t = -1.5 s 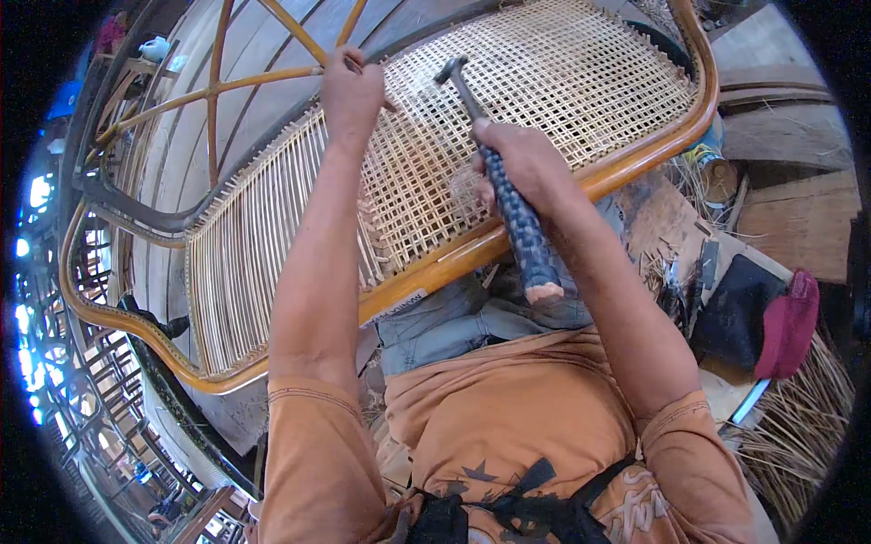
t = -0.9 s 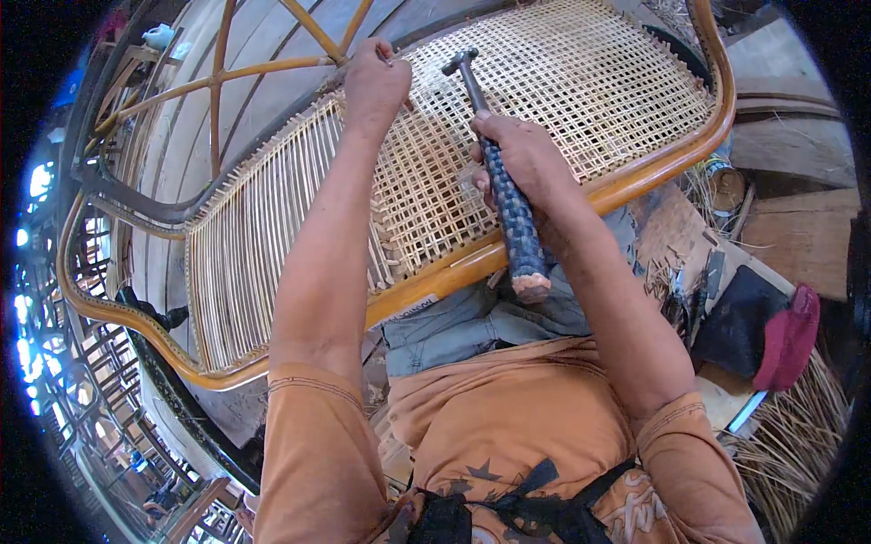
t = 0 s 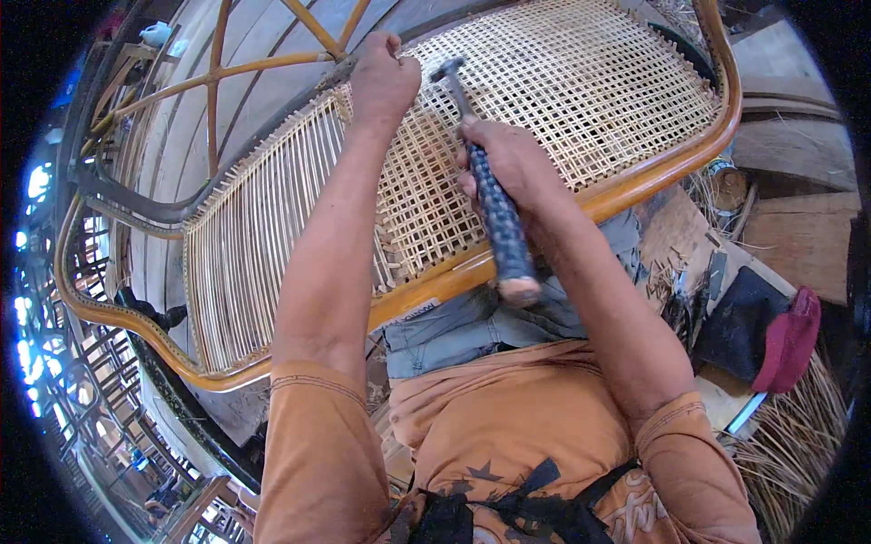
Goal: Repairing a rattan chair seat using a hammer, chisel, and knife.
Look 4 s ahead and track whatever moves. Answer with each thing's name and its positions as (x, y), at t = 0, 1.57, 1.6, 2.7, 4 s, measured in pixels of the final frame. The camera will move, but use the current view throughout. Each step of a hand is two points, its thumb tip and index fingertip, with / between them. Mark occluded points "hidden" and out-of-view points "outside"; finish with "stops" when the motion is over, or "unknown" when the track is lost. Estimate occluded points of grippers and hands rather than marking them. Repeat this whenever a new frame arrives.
hammer with black wrapped handle: (483, 174) (537, 233) (540, 233) (530, 250) (509, 231)
flat brown wooden chisel: (404, 79) (409, 110) (410, 109) (427, 117) (419, 100)
left hand: (400, 57)/(390, 46) (412, 92)/(398, 78) (413, 91)/(399, 77) (428, 98)/(417, 79) (416, 85)/(404, 70)
right hand: (469, 121)/(459, 156) (529, 197)/(522, 212) (529, 196)/(522, 212) (523, 196)/(514, 225) (495, 175)/(494, 208)

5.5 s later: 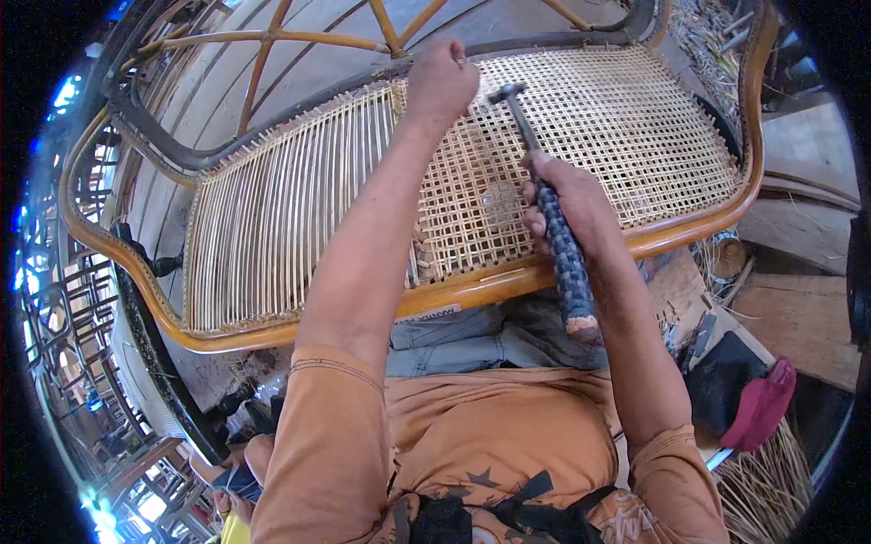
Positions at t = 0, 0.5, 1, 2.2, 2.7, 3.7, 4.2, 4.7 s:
hammer with black wrapped handle: (547, 204) (544, 188) (544, 176) (551, 179) (578, 244) (549, 292) (576, 310) (570, 319)
flat brown wooden chisel: (461, 80) (459, 81) (441, 66) (415, 65) (431, 118) (481, 140) (474, 150) (494, 152)
left hand: (465, 64)/(457, 51) (461, 62)/(455, 52) (444, 49)/(437, 37) (419, 48)/(408, 40) (433, 98)/(426, 87) (478, 116)/(474, 99) (481, 130)/(474, 110) (501, 142)/(497, 120)
right hand: (537, 158)/(523, 170) (543, 139)/(531, 165) (546, 128)/(530, 155) (543, 132)/(536, 160) (577, 207)/(563, 216) (548, 257)/(538, 279) (586, 279)/(566, 276) (584, 278)/(565, 295)

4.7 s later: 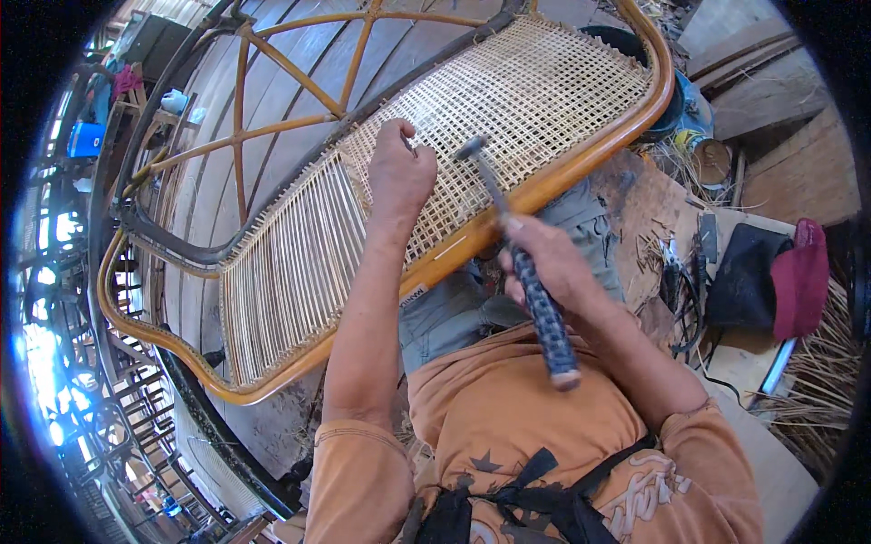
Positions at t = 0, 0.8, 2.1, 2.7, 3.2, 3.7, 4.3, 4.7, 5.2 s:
hammer with black wrapped handle: (520, 258) (538, 256) (545, 268) (551, 264) (549, 269) (529, 231) (511, 234) (506, 237) (518, 242)
flat brown wooden chisel: (416, 159) (409, 173) (416, 186) (417, 194) (428, 182) (381, 161) (411, 149) (405, 157) (403, 160)
left hand: (417, 149)/(408, 135) (408, 156)/(400, 143) (415, 169)/(403, 155) (410, 172)/(402, 159) (424, 173)/(412, 159) (375, 144)/(367, 133) (407, 137)/(399, 127) (401, 141)/(393, 131) (399, 146)/(390, 135)
right hand: (512, 218)/(507, 241) (531, 222)/(513, 233) (542, 244)/(521, 247) (548, 248)/(527, 249) (547, 258)/(527, 260) (522, 220)/(510, 209) (497, 199)/(482, 207) (490, 205)/(482, 221) (505, 214)/(499, 225)

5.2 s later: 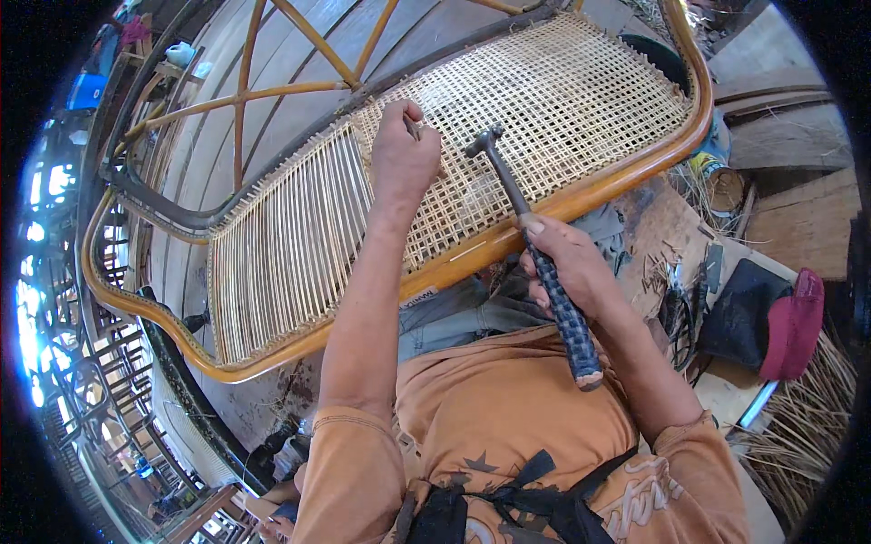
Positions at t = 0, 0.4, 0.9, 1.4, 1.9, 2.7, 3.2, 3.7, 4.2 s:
hammer with black wrapped handle: (539, 254) (522, 263) (546, 261) (551, 265) (557, 271) (554, 279) (558, 245) (517, 215) (514, 218)
flat brown wooden chisel: (425, 146) (434, 145) (437, 150) (433, 157) (434, 163) (416, 175) (449, 300) (403, 126) (422, 124)
left hand: (423, 130)/(414, 116) (430, 132)/(425, 119) (433, 137)/(428, 122) (428, 141)/(423, 127) (432, 145)/(424, 132) (411, 156)/(405, 145) (440, 252)/(451, 227) (397, 105)/(391, 98) (421, 107)/(413, 96)
right hand: (531, 224)/(522, 233) (508, 233)/(501, 243) (537, 225)/(520, 229) (543, 236)/(525, 236) (548, 248)/(526, 242) (548, 269)/(528, 263) (549, 254)/(541, 230) (504, 191)/(501, 201) (504, 177)/(498, 194)

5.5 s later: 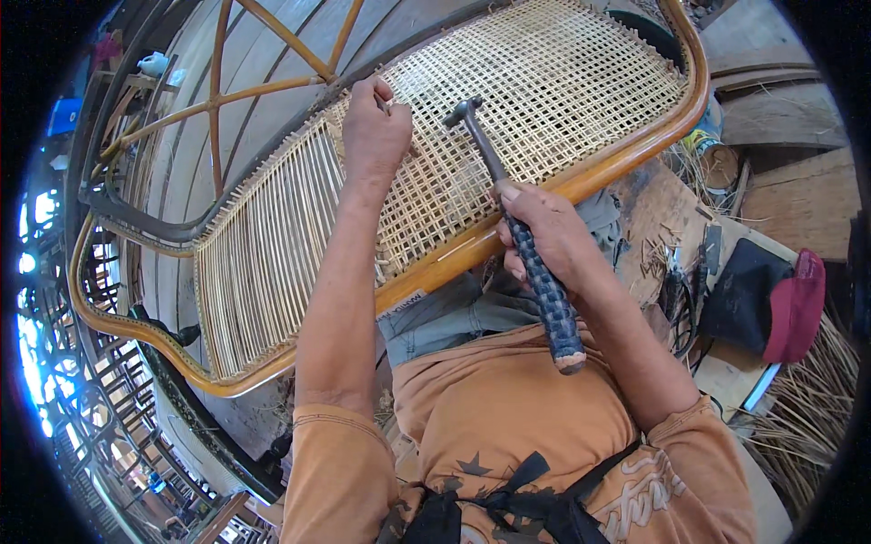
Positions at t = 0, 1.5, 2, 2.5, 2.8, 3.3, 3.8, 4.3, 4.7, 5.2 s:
hammer with black wrapped handle: (520, 233) (533, 242) (526, 248) (553, 249) (555, 261) (555, 277) (545, 287) (551, 286) (551, 223) (504, 174)
flat brown wooden chisel: (395, 125) (399, 137) (410, 135) (339, 194) (366, 184) (411, 167) (434, 162) (433, 166) (348, 142) (380, 107)
left hand: (392, 102)/(384, 93) (397, 115)/(389, 105) (404, 117)/(397, 104) (328, 178)/(316, 170) (356, 165)/(343, 152) (405, 144)/(395, 131) (423, 142)/(416, 124) (423, 146)/(417, 134) (343, 123)/(332, 111) (376, 90)/(367, 79)
right hand: (506, 190)/(493, 203) (523, 202)/(510, 215) (516, 206)/(506, 226) (546, 217)/(532, 218) (547, 233)/(536, 236) (547, 247)/(531, 251) (535, 265)/(516, 273) (544, 265)/(522, 263) (542, 207)/(532, 217) (488, 154)/(479, 158)

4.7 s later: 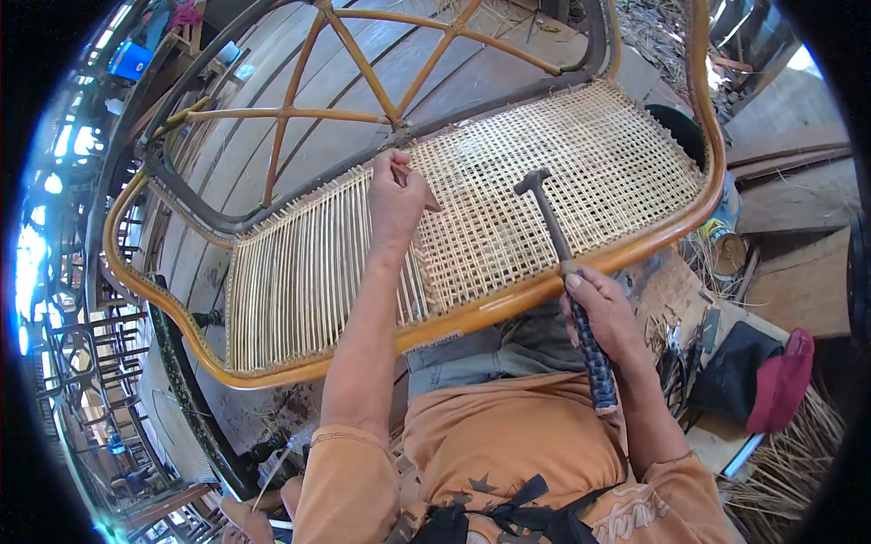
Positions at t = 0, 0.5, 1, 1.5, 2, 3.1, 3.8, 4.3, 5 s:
hammer with black wrapped handle: (574, 291) (543, 246) (535, 241) (537, 246) (522, 240) (526, 250) (539, 221) (559, 218) (550, 228)
flat brown wooden chisel: (416, 190) (447, 166) (451, 165) (436, 154) (450, 160) (444, 173) (418, 254) (429, 260) (446, 194)
left hand: (416, 173)/(408, 160) (446, 150)/(440, 138) (450, 151)/(445, 140) (441, 142)/(436, 131) (450, 147)/(446, 134) (440, 155)/(435, 146) (440, 222)/(454, 222) (454, 227)/(461, 228) (453, 182)/(448, 170)
right hand: (569, 277)/(559, 284) (533, 227)/(523, 229) (530, 215)/(521, 231) (524, 219)/(513, 227) (514, 208)/(505, 218) (512, 230)/(505, 240) (533, 234)/(539, 216) (551, 224)/(555, 219) (540, 233)/(540, 235)

